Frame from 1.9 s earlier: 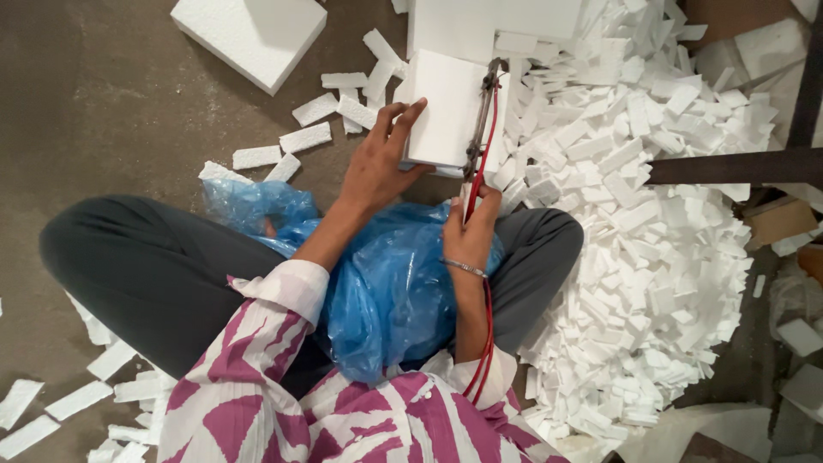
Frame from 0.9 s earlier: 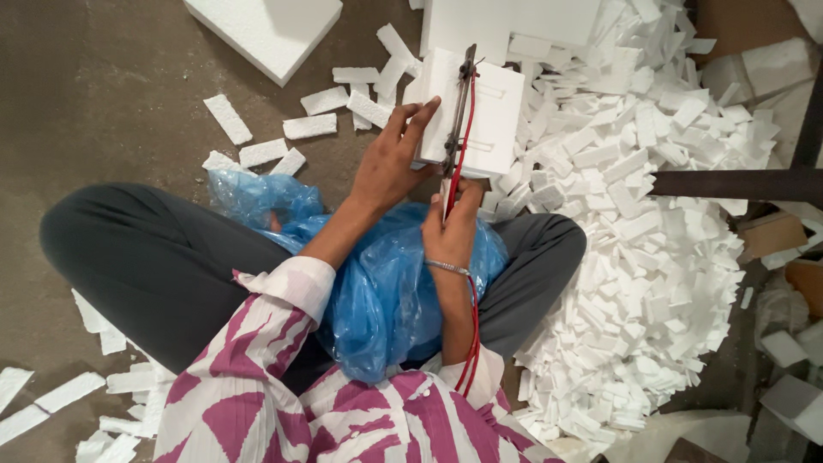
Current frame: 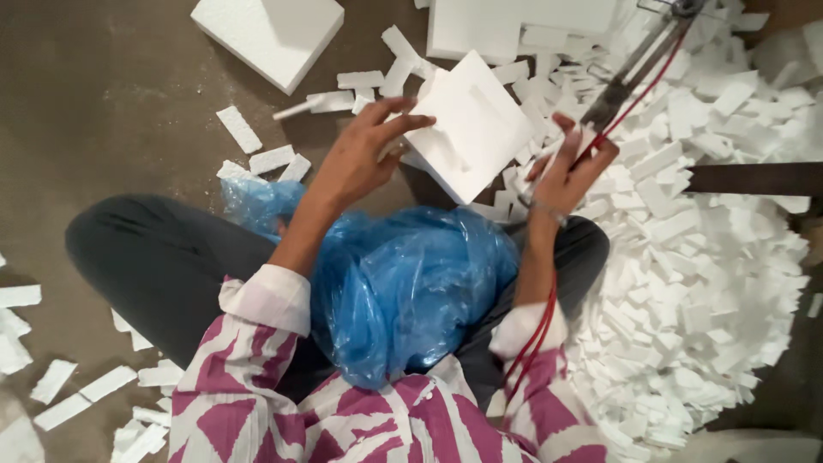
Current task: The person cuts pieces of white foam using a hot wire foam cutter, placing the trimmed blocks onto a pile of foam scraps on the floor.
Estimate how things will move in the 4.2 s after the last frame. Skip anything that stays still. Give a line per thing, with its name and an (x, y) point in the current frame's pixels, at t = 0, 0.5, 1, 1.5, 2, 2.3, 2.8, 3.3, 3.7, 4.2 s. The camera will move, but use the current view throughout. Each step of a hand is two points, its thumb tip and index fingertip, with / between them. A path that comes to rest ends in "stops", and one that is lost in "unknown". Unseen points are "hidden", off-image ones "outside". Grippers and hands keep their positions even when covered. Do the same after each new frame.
hot wire foam cutter with red cable: (617, 93) (571, 98) (532, 116) (503, 130) (488, 132) (473, 137) (453, 138) (558, 98) (554, 96) (570, 143)
square white foam block: (471, 126) (453, 121) (458, 113) (454, 117) (459, 118) (459, 120) (459, 118) (457, 111) (448, 109) hidden
left hand: (401, 154)/(431, 116) (375, 103)/(354, 89) (435, 179)/(421, 96) (430, 186)/(423, 101) (425, 189)/(424, 104) (424, 190)/(423, 107) (419, 183)/(419, 110) (414, 179)/(413, 102) (411, 155)/(390, 101) (114, 221)/(112, 200)
right hand: (576, 132)/(588, 129) (516, 129)/(546, 134) (518, 184)/(530, 177) (500, 190)/(513, 182) (482, 195)/(495, 189) (466, 200)/(480, 192) (449, 203)/(461, 193) (520, 180)/(532, 178) (509, 142)/(530, 147) (523, 169)/(533, 176)

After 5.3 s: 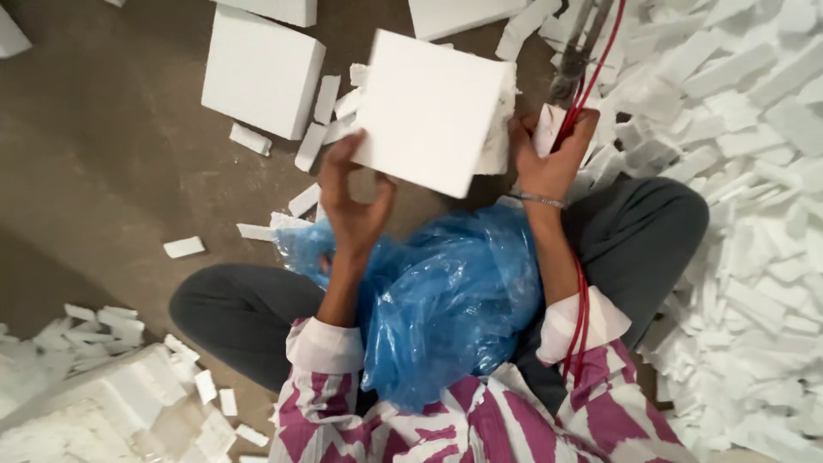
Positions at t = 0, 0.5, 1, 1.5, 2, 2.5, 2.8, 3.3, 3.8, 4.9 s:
hot wire foam cutter with red cable: (574, 64) (579, 58) (568, 58) (585, 71) (513, 111) (512, 110) (491, 106) (473, 119) (450, 121) (584, 6)
square white foam block: (428, 113) (457, 107) (447, 107) (443, 105) (448, 107) (443, 109) (440, 104) (441, 104) (443, 101) (473, 89)
left hand: (382, 170)/(352, 133) (438, 176)/(409, 139) (439, 183)/(402, 136) (447, 173)/(404, 129) (448, 169)/(412, 127) (451, 173)/(417, 125) (449, 169)/(417, 120) (446, 170)/(401, 120) (446, 169)/(403, 118) (399, 151)/(375, 108)
right hand: (515, 120)/(554, 109) (526, 118)/(559, 108) (523, 111)/(557, 105) (558, 114)/(573, 114) (516, 187)/(536, 176) (512, 177)/(528, 174) (494, 182)/(511, 175) (475, 191)/(495, 182) (461, 197)/(479, 191) (543, 73)/(587, 61)

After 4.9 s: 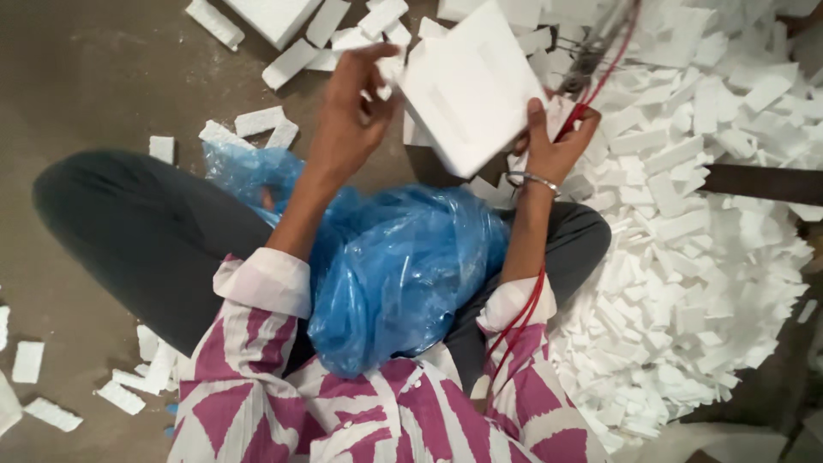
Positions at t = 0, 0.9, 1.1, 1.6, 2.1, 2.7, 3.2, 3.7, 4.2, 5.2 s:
hot wire foam cutter with red cable: (589, 62) (519, 108) (510, 109) (488, 104) (465, 102) (448, 100) (575, 90) (617, 115) (630, 126) (588, 107)
square white foam block: (473, 87) (459, 85) (459, 83) (463, 77) (461, 76) (462, 76) (461, 77) (313, 181) hidden hidden
square white foam block: (273, 13) (273, 13) (273, 13) (273, 13) (273, 13) (273, 13) (273, 13) (273, 13) (273, 13) (477, 91)
left hand: (406, 113)/(407, 59) (433, 156)/(424, 67) (432, 156)/(423, 65) (429, 152)/(414, 60) (425, 151)/(412, 59) (428, 146)/(412, 58) (433, 139)/(379, 53) (239, 179)/(247, 120) (46, 93)/outside (436, 116)/(408, 86)
right hand: (540, 100)/(571, 106) (502, 181)/(518, 176) (491, 173)/(503, 173) (469, 172)/(484, 168) (451, 173)/(465, 167) (439, 173)/(454, 164) (532, 156)/(545, 157) (570, 166)/(588, 158) (579, 160)/(582, 166) (523, 141)/(553, 143)

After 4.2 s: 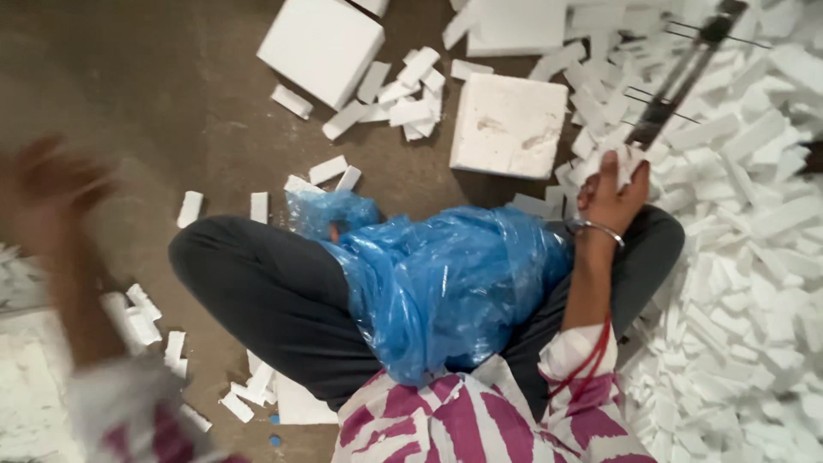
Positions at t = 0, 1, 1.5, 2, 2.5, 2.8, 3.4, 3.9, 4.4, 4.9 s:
hot wire foam cutter with red cable: (664, 105) (606, 97) (606, 99) (629, 93) (579, 124) (570, 126) (545, 128) (524, 125) (505, 125) (488, 124)
square white foam block: (321, 49) (482, 108) (490, 104) (519, 103) (508, 103) (507, 102) (499, 103) (505, 100) stops
left hand: (167, 178)/(132, 150) (441, 138)/(415, 118) (456, 167)/(449, 118) (473, 163)/(454, 112) (475, 169)/(461, 117) stops
right hand: (612, 152)/(620, 157) (543, 144)/(576, 140) (551, 148)/(583, 140) (585, 132)/(610, 128) (558, 201)/(579, 193) (547, 203)/(564, 193) (529, 200)/(545, 194) (509, 198)/(527, 194) (491, 197)/(512, 190) (482, 198)/(499, 191)

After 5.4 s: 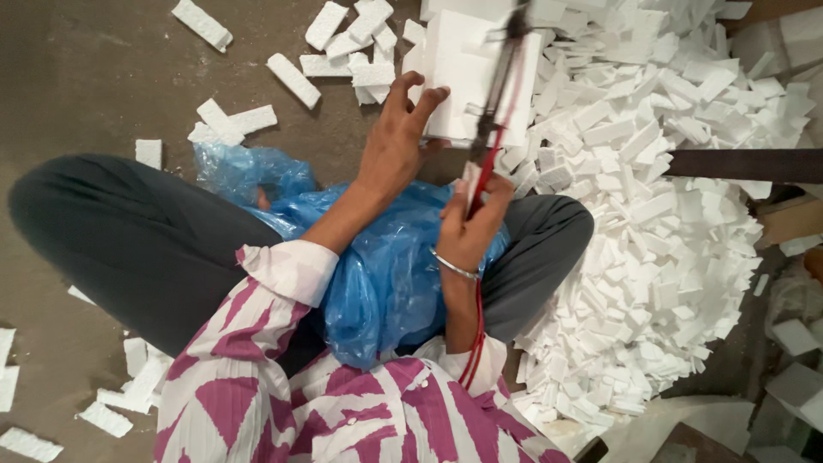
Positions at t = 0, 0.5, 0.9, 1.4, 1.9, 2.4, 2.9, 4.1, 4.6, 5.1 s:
hot wire foam cutter with red cable: (495, 100) (597, 89) (583, 98) (533, 117) (515, 120) (505, 117) (487, 114) (461, 111) (616, 74) (562, 101)
square white foam block: (480, 80) (469, 105) (476, 92) (478, 92) (470, 91) (477, 89) (476, 91) (472, 85) (471, 86) hidden
left hand: (443, 143)/(444, 90) (412, 104)/(408, 45) (450, 166)/(443, 79) (441, 154)/(446, 76) (439, 151)/(445, 74) (432, 161)/(439, 80) (431, 161)/(438, 77) (425, 148)/(436, 77) (441, 128)/(394, 48) (62, 136)/(5, 70)
right hand: (461, 184)/(478, 179) (548, 122)/(572, 124) (553, 162)/(565, 165) (512, 192)/(525, 189) (499, 186)/(512, 179) (486, 187)/(497, 182) (471, 186)/(483, 184) (448, 184)/(458, 179) (564, 130)/(574, 129) (493, 136)/(534, 138)

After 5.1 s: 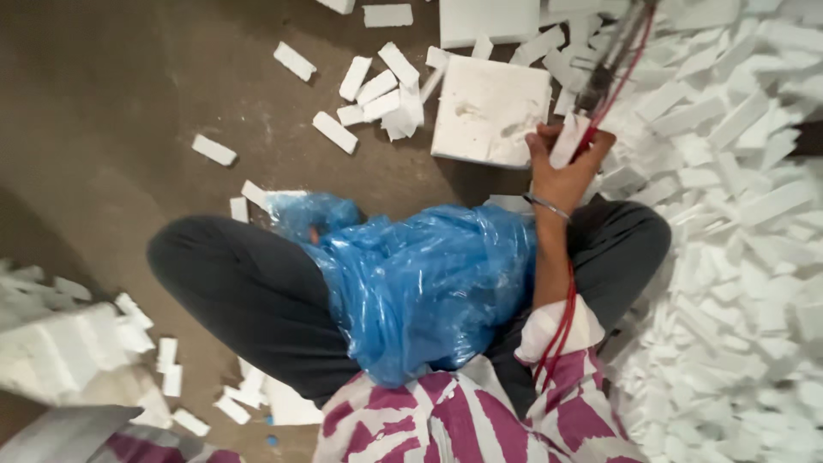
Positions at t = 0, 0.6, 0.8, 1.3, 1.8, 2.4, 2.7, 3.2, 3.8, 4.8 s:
hot wire foam cutter with red cable: (602, 80) (599, 70) (596, 71) (573, 84) (576, 77) (584, 74) (626, 65) (549, 98) (530, 108) (504, 112)
square white foam block: hidden outside outside (462, 73) (472, 81) (481, 90) stops
left hand: (179, 196)/(153, 159) outside outside (426, 108)/(395, 76) (451, 159)/(437, 77) (460, 157)/(441, 87) (469, 153)/(445, 84) stops
right hand: (529, 135)/(576, 128) (530, 124)/(573, 119) (531, 127)/(571, 122) (524, 134)/(554, 128) (530, 126)/(558, 122) (538, 137)/(567, 125) (588, 128)/(603, 125) (534, 178)/(549, 169) (518, 178)/(531, 171) (488, 179)/(502, 179)

